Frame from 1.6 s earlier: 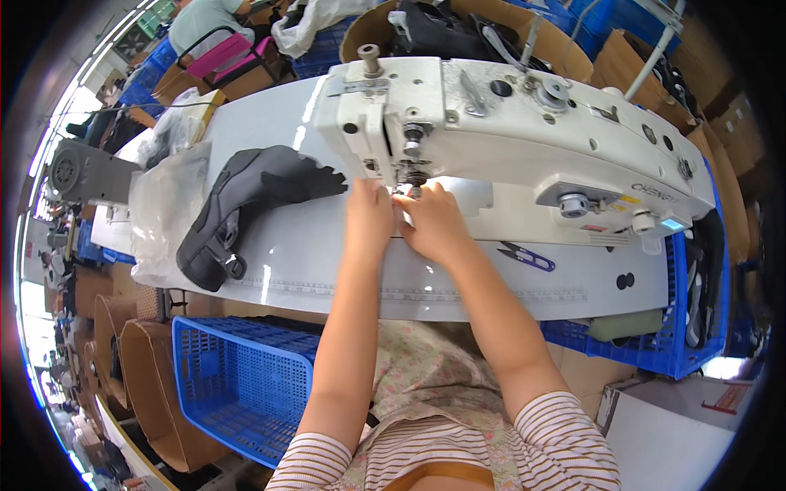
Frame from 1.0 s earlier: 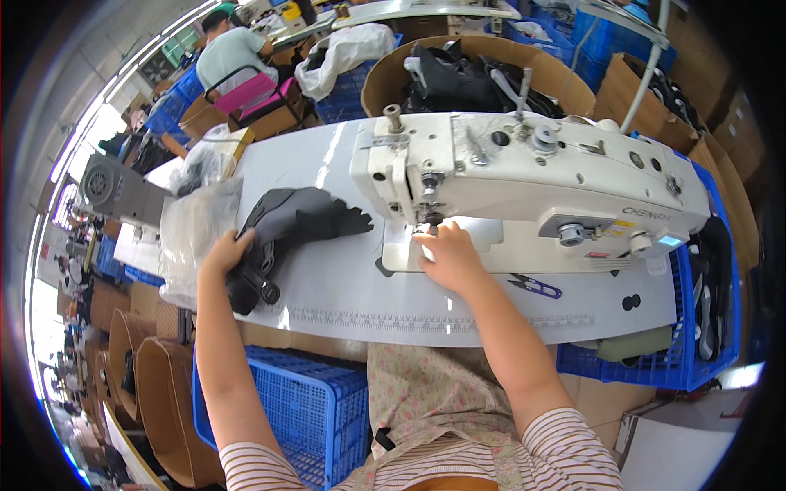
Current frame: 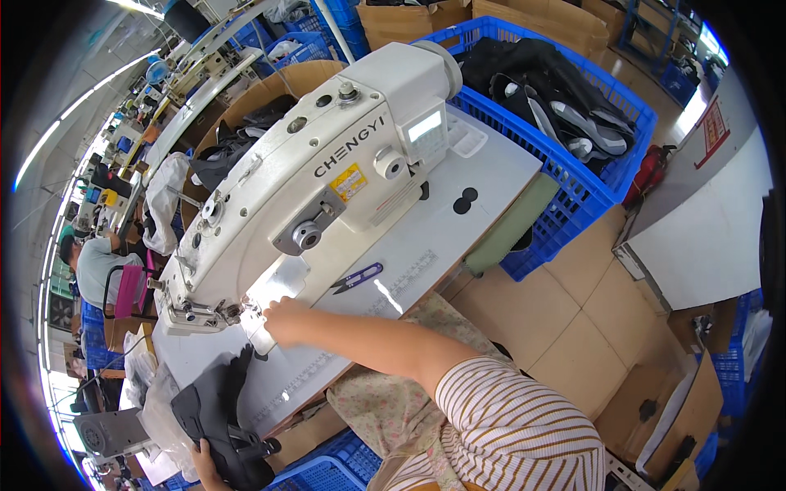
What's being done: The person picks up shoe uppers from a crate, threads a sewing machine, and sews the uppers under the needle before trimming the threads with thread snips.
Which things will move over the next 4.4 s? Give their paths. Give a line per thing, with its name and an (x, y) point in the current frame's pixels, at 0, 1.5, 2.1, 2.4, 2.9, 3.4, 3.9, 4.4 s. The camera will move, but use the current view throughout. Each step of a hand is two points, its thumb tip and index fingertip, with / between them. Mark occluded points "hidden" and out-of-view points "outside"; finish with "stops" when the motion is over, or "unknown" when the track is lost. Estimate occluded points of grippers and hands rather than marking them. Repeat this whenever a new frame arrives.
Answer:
black boot upper with straps: (221, 420) (300, 392) (303, 385) (306, 380) (299, 389) (292, 386) (291, 374) (285, 377)
left hand: (200, 434)/(204, 433) (285, 415)/(273, 415) (304, 392)/(275, 348) (311, 394)/(285, 357) (213, 374)/(253, 353) (228, 406)/(254, 367) (244, 359)/(253, 357) (279, 377)/(256, 334)
right hand: (284, 338)/(280, 331) (307, 370)/(275, 357) (308, 345)/(300, 341) (303, 345)/(286, 340) (324, 355)/(285, 367) (319, 346)/(273, 349) (305, 335)/(278, 331) (304, 342)/(277, 334)

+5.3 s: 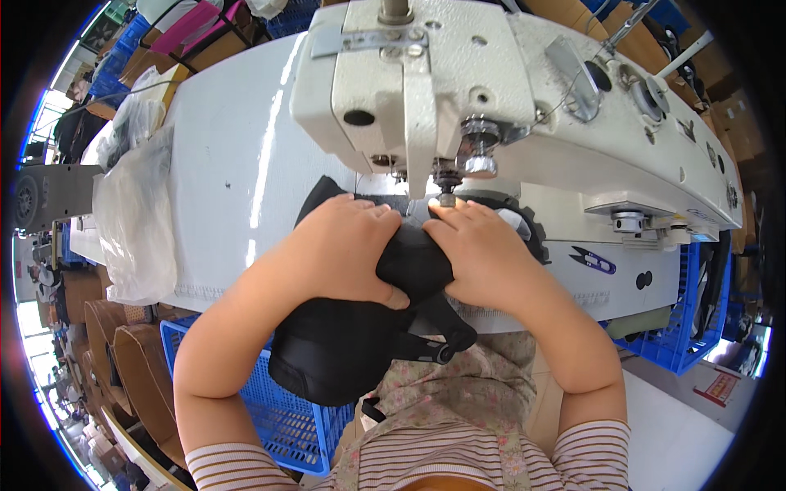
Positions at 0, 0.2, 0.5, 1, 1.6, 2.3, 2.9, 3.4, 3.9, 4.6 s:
black boot upper with straps: (381, 295) (380, 287) (378, 283) (379, 283) (382, 279) (384, 280) (385, 279) (383, 275) (391, 271) (384, 273)
left hand: (390, 300)/(387, 233) (390, 287)/(385, 223) (391, 275)/(385, 214) (396, 271)/(389, 209) (397, 265)/(386, 202) (396, 268)/(386, 203) (397, 264)/(389, 203) (403, 267)/(392, 196) (397, 270)/(381, 199) (395, 257)/(378, 202)
right hand: (453, 270)/(436, 229) (456, 261)/(434, 216) (456, 246)/(434, 210) (456, 241)/(435, 206) (465, 232)/(448, 204) (469, 240)/(454, 212) (464, 231)/(450, 205) (463, 230)/(441, 202) (460, 232)/(422, 194) (463, 224)/(430, 200)

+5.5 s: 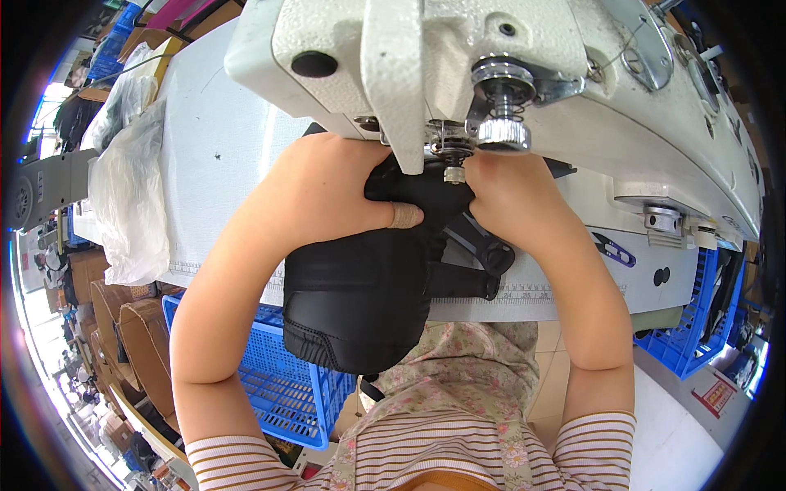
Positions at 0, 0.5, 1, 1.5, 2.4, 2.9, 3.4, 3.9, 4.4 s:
black boot upper with straps: (387, 243) (392, 235) (387, 243) (385, 249) (404, 248) (400, 253) (395, 258) (117, 242) outside
purple thread snips: (614, 250) (614, 250) (614, 250) (614, 250) (476, 231) (451, 232) (459, 209) (557, 214) (556, 218)
left hand: (405, 215)/(399, 157) (407, 215)/(386, 163) (384, 292)/(372, 205) (374, 343)/(391, 264) (373, 357)/(395, 310) unknown
right hand: (479, 189)/(478, 183) (482, 190)/(479, 181) (455, 247)/(436, 215) (480, 309)/(465, 273) (449, 228)/(450, 218) (428, 244)/(427, 228) (445, 221)/(443, 208) (536, 212)/(548, 195) (529, 222)/(537, 200)

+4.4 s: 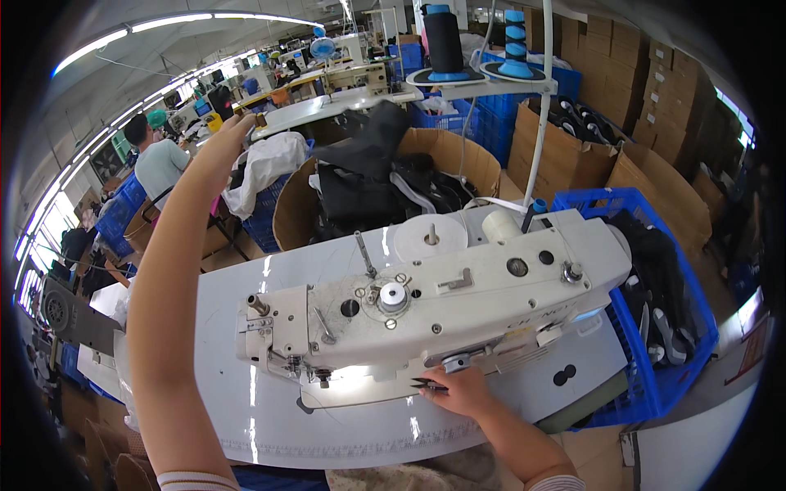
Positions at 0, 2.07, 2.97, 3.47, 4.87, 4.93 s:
black boot upper with straps: (368, 145) (387, 141) stops
black boot upper with buckle straps: hidden (728, 295) outside outside (364, 471) (366, 471)
purple thread snips: (432, 385) (463, 385) stops
right hand: (422, 395)/(423, 379) (759, 312)/(757, 306) outside/(454, 475) outside (402, 474)/(386, 435) (404, 472)/(389, 433)

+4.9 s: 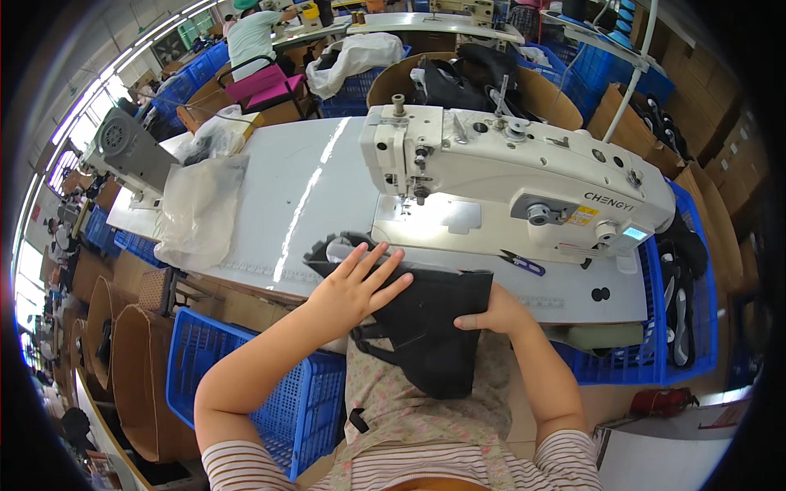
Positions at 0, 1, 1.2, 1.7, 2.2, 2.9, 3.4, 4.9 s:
black boot upper with buckle straps: (420, 313) (408, 285) (407, 281) (401, 287) (401, 288) (403, 288) (405, 281) (411, 274)
left hand: (373, 299)/(407, 274) (363, 260)/(396, 244) (364, 258)/(398, 246) (358, 270)/(395, 255) (358, 269)/(396, 255) (393, 232)/(390, 218) (394, 234)/(383, 220) (393, 217)/(391, 203)
right hand: (457, 323)/(451, 282) (447, 263)/(472, 253) (413, 290)/(439, 238) (404, 305)/(422, 254) (403, 300)/(422, 254) (405, 301)/(421, 257) (410, 286)/(415, 238) (415, 266)/(419, 227)

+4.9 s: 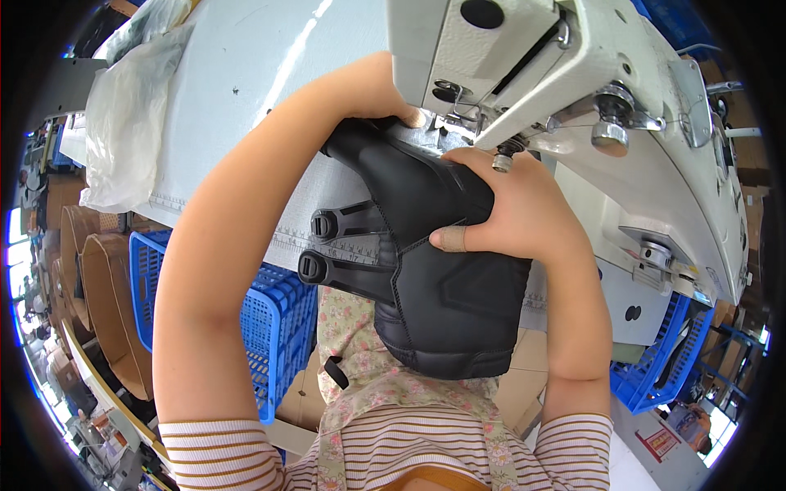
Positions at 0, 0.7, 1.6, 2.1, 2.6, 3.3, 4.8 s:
left hand: (412, 127)/(412, 99) (412, 121)/(419, 91) (414, 124)/(427, 90) unknown

